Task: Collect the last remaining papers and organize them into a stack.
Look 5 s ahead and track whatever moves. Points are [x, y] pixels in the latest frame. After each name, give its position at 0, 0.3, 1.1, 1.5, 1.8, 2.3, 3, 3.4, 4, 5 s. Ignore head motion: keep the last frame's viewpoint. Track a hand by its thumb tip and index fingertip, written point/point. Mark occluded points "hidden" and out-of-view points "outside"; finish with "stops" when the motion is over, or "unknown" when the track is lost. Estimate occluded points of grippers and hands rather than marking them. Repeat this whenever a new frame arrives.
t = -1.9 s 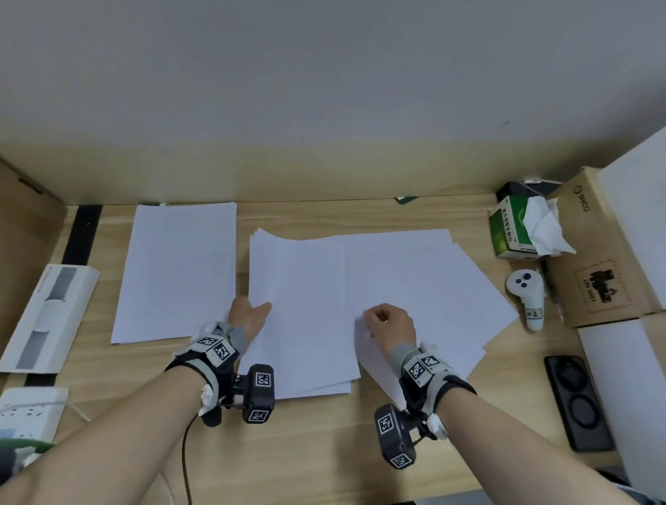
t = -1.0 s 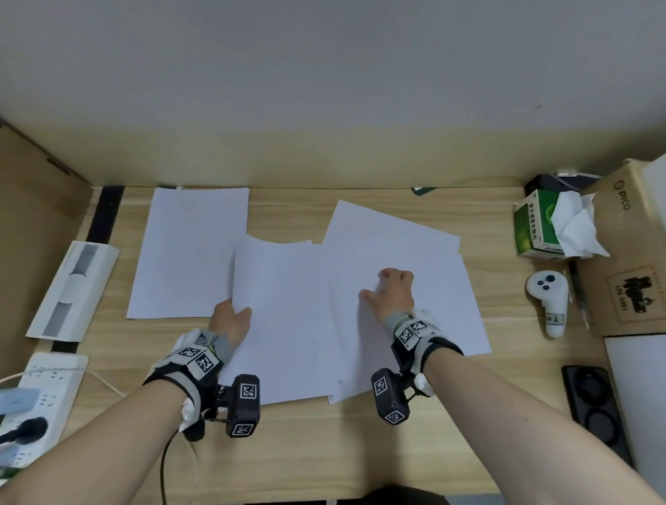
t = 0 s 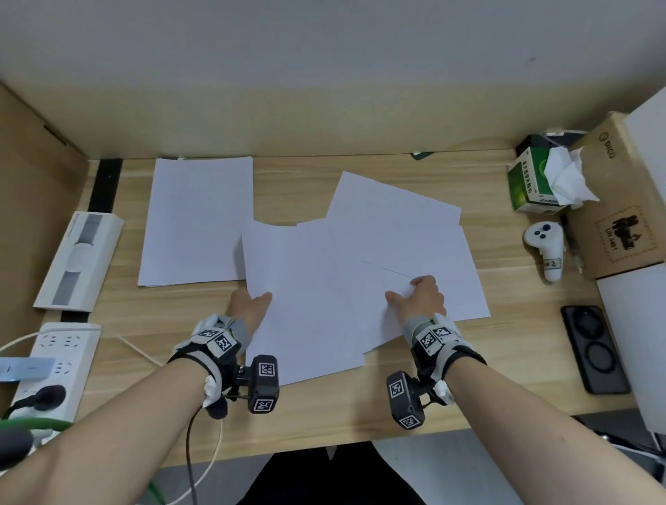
gathered stack of white paper: [300, 302] [304, 306] [302, 337] [291, 307] [279, 318] [265, 323] [310, 303] [348, 260] [387, 216] [348, 237]
white paper sheet: [362, 297] [376, 300] hidden hidden hidden hidden hidden hidden hidden hidden
white paper sheet: [437, 273] [437, 273] [437, 273] [414, 278] [408, 285] [346, 303] hidden hidden hidden hidden
white paper sheet: [393, 213] [393, 213] [393, 213] [393, 213] [393, 213] [393, 213] [393, 213] [393, 213] [393, 213] [356, 141]
left hand: [265, 295]/[266, 299] [264, 298]/[267, 305] [256, 314]/[260, 316] [254, 303]/[252, 308] [236, 311]/[234, 317] [236, 316]/[234, 320] [275, 292]/[276, 295] [318, 255]/[317, 252] [365, 227]/[365, 243] [318, 232]/[313, 234]
right hand: [389, 294]/[409, 288] [416, 294]/[423, 301] [358, 338]/[367, 339] [369, 302]/[367, 297] [360, 306]/[379, 284] [351, 316]/[363, 283] [351, 293]/[373, 265] [384, 243]/[388, 236] [413, 199]/[424, 178] [378, 239]/[384, 224]

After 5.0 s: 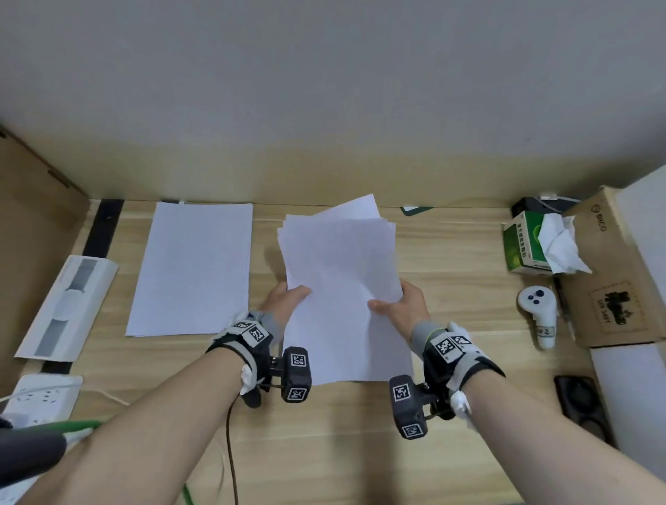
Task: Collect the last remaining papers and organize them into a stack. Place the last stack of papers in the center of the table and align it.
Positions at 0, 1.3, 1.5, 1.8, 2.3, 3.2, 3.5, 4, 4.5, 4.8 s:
gathered stack of white paper: [341, 299] [317, 295] [292, 287] [224, 286] [197, 269] [312, 327] [337, 335] [337, 295] [338, 247] [340, 248]
left hand: [312, 292]/[307, 292] [280, 312]/[282, 299] [249, 289]/[251, 272] [182, 281]/[185, 260] [156, 275]/[152, 265] [274, 334]/[275, 322] [302, 343]/[295, 333] [291, 313]/[295, 295] [297, 256]/[299, 242] [298, 256]/[302, 242]
right hand: [371, 303]/[378, 288] [345, 314]/[352, 305] [324, 284]/[331, 273] [261, 268]/[261, 263] [238, 270]/[252, 259] [351, 333]/[353, 320] [377, 341]/[380, 326] [363, 310]/[367, 298] [368, 256]/[372, 237] [373, 250]/[375, 233]

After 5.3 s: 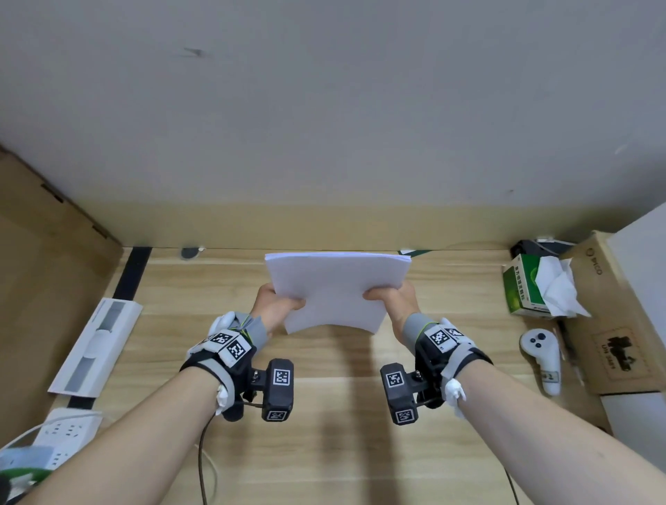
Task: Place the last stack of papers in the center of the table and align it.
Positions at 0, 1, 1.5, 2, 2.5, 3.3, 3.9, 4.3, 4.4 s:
gathered stack of white paper: [336, 291] [329, 307] [329, 304] [329, 304] [328, 311] [330, 312] [329, 310] [329, 329] [330, 323]
left hand: [302, 303]/[301, 289] [303, 303]/[298, 296] [302, 297]/[303, 283] [295, 311]/[301, 302] [290, 343]/[287, 328] [299, 372]/[287, 327] [297, 324]/[286, 313] [297, 337]/[298, 329] [296, 335]/[298, 323]
right hand: [367, 297]/[366, 285] [365, 291]/[360, 278] [363, 294]/[361, 277] [365, 304]/[376, 288] [369, 345]/[386, 326] [366, 374]/[369, 342] [370, 330]/[368, 319] [360, 340]/[360, 339] [358, 339]/[359, 332]

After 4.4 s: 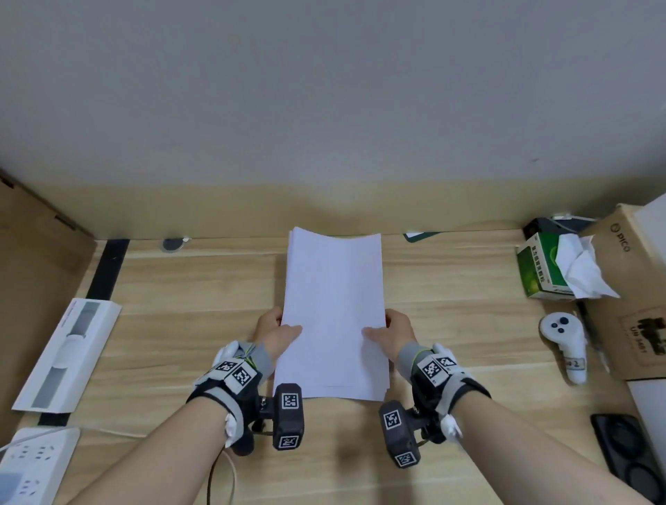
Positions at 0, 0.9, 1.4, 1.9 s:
gathered stack of white paper: [334, 315] [330, 280] [335, 312] [338, 301]
left hand: [297, 331]/[299, 317] [294, 293]/[294, 283] [304, 310]/[300, 307] [304, 298]/[305, 295]
right hand: [367, 333]/[367, 324] [358, 293]/[360, 278] [358, 299]/[361, 293] [360, 290]/[365, 286]

